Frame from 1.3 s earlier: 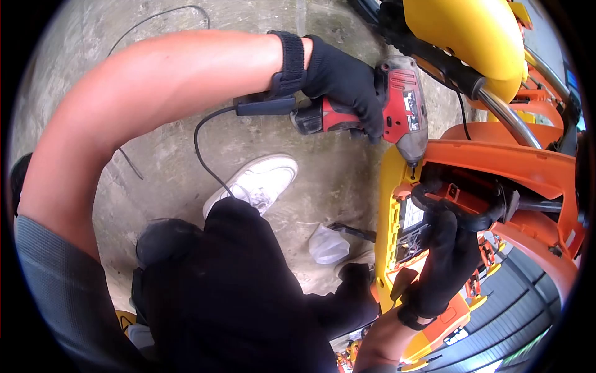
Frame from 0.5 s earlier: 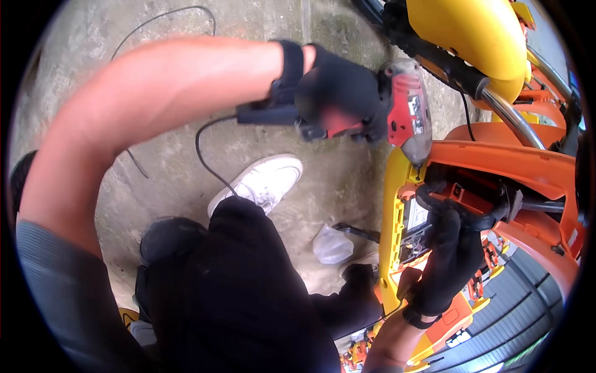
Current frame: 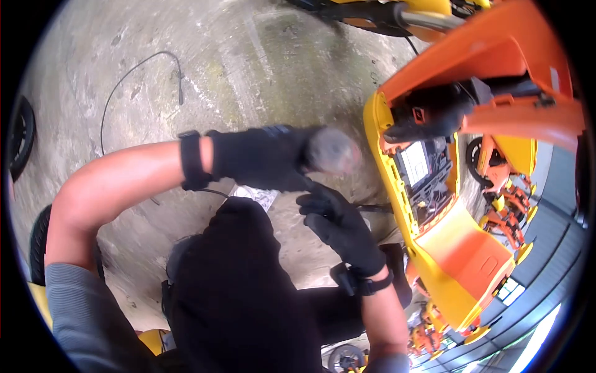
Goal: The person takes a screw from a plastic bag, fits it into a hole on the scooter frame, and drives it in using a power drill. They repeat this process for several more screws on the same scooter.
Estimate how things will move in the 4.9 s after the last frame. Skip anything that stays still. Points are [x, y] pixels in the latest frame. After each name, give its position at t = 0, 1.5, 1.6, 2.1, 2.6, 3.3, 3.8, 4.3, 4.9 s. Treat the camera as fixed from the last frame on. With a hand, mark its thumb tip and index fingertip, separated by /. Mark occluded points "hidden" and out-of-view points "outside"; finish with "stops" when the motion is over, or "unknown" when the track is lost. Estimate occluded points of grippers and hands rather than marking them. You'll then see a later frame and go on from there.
red and grey cordless drill: [331, 152] [443, 298] [443, 298] [442, 295] [443, 291] [440, 290] [440, 288] [443, 289] [451, 299]
left hand: [308, 184]/[324, 141] [371, 240]/[368, 237] [361, 241]/[360, 240] [353, 232]/[351, 230] [348, 229]/[345, 228] [348, 231]/[345, 227] [344, 223]/[346, 222] [387, 255]/[388, 255] [474, 258]/[465, 258]
right hand: [313, 218]/[315, 185] [435, 305]/[436, 282] [435, 304]/[436, 282] [435, 303]/[433, 281] [429, 302]/[436, 280] [431, 300]/[433, 280] [435, 299]/[434, 283] [438, 297]/[442, 283] [444, 310]/[449, 296]

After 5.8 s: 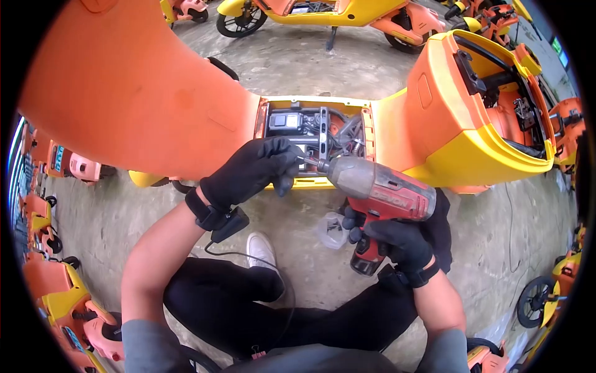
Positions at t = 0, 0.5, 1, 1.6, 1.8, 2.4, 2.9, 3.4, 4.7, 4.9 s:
red and grey cordless drill: [378, 196] [377, 198] [376, 203] [380, 194] [380, 192] [476, 230] [555, 276] [490, 237] [419, 226] [415, 222]
small dark screw: [299, 158] [297, 161] [299, 169] [301, 158] [302, 156] [410, 114] hidden hidden [432, 198] [428, 196]
left hand: [294, 150]/[299, 162] [291, 150]/[295, 166] [293, 155]/[294, 171] [277, 124]/[305, 157] [271, 119]/[306, 152] [278, 83]/[297, 95] [489, 171]/[506, 128] [491, 131]/[492, 105] [491, 44]/[465, 15] [493, 45]/[465, 14]
right hand: [369, 223]/[358, 194] [368, 226]/[355, 196] [365, 232]/[355, 196] [373, 226]/[356, 195] [375, 221]/[358, 192] [486, 265]/[460, 214] [541, 305]/[550, 256] [491, 252]/[480, 228] [423, 228]/[416, 218] [419, 225]/[412, 214]

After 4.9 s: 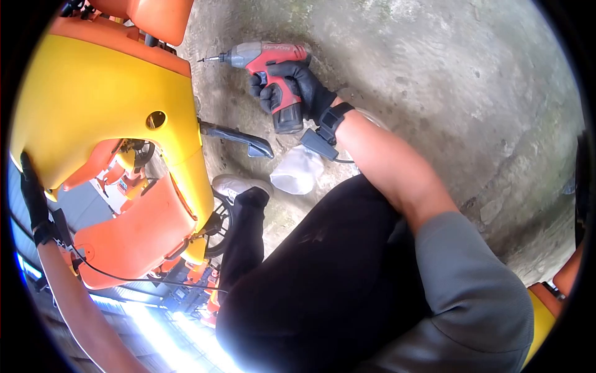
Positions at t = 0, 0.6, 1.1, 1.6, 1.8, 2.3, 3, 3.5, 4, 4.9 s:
red and grey cordless drill: [270, 69] [260, 76] [255, 78] [257, 85] [253, 86] [258, 80] [262, 71] [261, 68] [265, 68] [268, 90]
small dark screw: [201, 61] [195, 70] [194, 73] [198, 73] [195, 75] [198, 71] [200, 70] hidden hidden hidden
left hand: [25, 156]/[31, 151] [27, 162]/[33, 153] [29, 163]/[32, 153] [29, 166]/[32, 154] [28, 168]/[30, 155] [27, 163]/[36, 153] [28, 163]/[38, 156] [29, 166]/[37, 157] [30, 164]/[36, 156] [37, 164]/[32, 150]
right hand: [273, 64]/[254, 74] [264, 71]/[246, 80] [257, 75]/[241, 83] [258, 82]/[240, 88] [258, 82]/[240, 88] [259, 77]/[243, 85] [259, 68]/[246, 78] [263, 65]/[247, 77] [269, 66]/[254, 77] [270, 93]/[258, 102]

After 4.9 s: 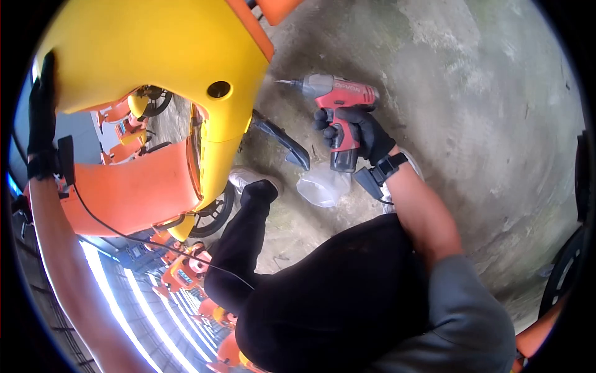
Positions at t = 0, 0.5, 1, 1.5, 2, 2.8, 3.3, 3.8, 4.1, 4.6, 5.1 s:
red and grey cordless drill: [339, 103] [371, 105] [347, 119] [326, 131] [306, 143] [272, 188] [278, 197] [278, 200] [270, 206] [253, 170] [260, 166]
clear plastic bag of screws: [323, 186] [323, 186] [323, 186] [323, 186] [323, 186] [291, 192] [286, 200] [269, 204] [255, 213] [213, 206] [191, 213]
left hand: [50, 73]/[51, 54] [61, 44]/[63, 45] unknown
right hand: [342, 107]/[323, 109] [368, 117]/[359, 116] unknown

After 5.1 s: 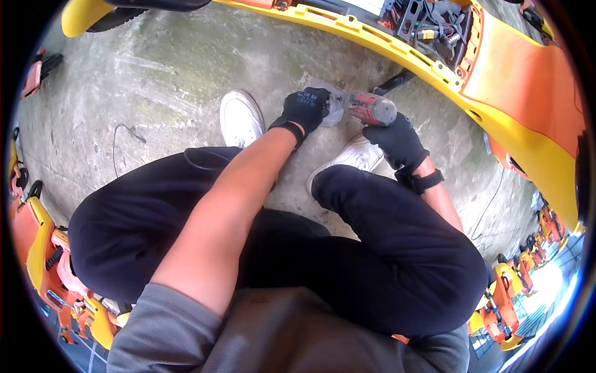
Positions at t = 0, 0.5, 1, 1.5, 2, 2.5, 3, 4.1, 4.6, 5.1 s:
red and grey cordless drill: [369, 109] [365, 112] [369, 110] [370, 113] [381, 112] [428, 114] [462, 119] [454, 110] stops
left hand: [325, 107]/[326, 97] [321, 105]/[323, 100] [331, 105]/[330, 97] [335, 104]/[334, 101] [334, 97]/[333, 94] [333, 81]/[347, 90] [336, 65]/[371, 74] [345, 48]/[380, 54] [346, 55]/[371, 56] [347, 54]/[364, 53]
right hand: [369, 131]/[370, 124] [365, 130]/[366, 124] [368, 128]/[368, 124] [368, 130]/[369, 125] [380, 131]/[377, 119] [421, 145]/[417, 109] [456, 157]/[449, 111] [444, 150]/[440, 99] [444, 148]/[441, 97] [446, 146]/[444, 94]

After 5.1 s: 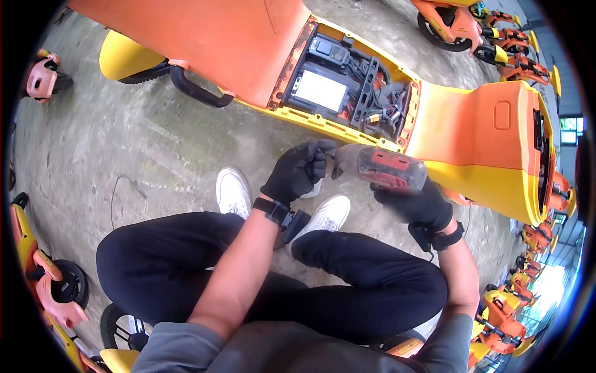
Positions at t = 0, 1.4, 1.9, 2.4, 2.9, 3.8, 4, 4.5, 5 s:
red and grey cordless drill: [384, 169] [367, 193] [331, 202] [318, 206] [244, 183] [236, 147] [232, 146] [225, 143] [223, 142]
small dark screw: [327, 153] [316, 152] [293, 134] [278, 131] [217, 125] [222, 89] [218, 87] [217, 87] hidden
left hand: [314, 143]/[326, 141] [311, 148]/[315, 151] [282, 122]/[300, 132] [251, 129]/[278, 137] [293, 181]/[300, 185] [283, 178]/[292, 187] [276, 171]/[285, 177] [262, 149]/[267, 137] [268, 149]/[271, 137]
right hand: [380, 195]/[377, 162] [368, 218]/[362, 181] [336, 217]/[336, 183] [326, 218]/[320, 180] [262, 187]/[247, 161] [246, 164]/[240, 134] [241, 164]/[237, 133] [234, 160]/[233, 139] [232, 161]/[232, 142]

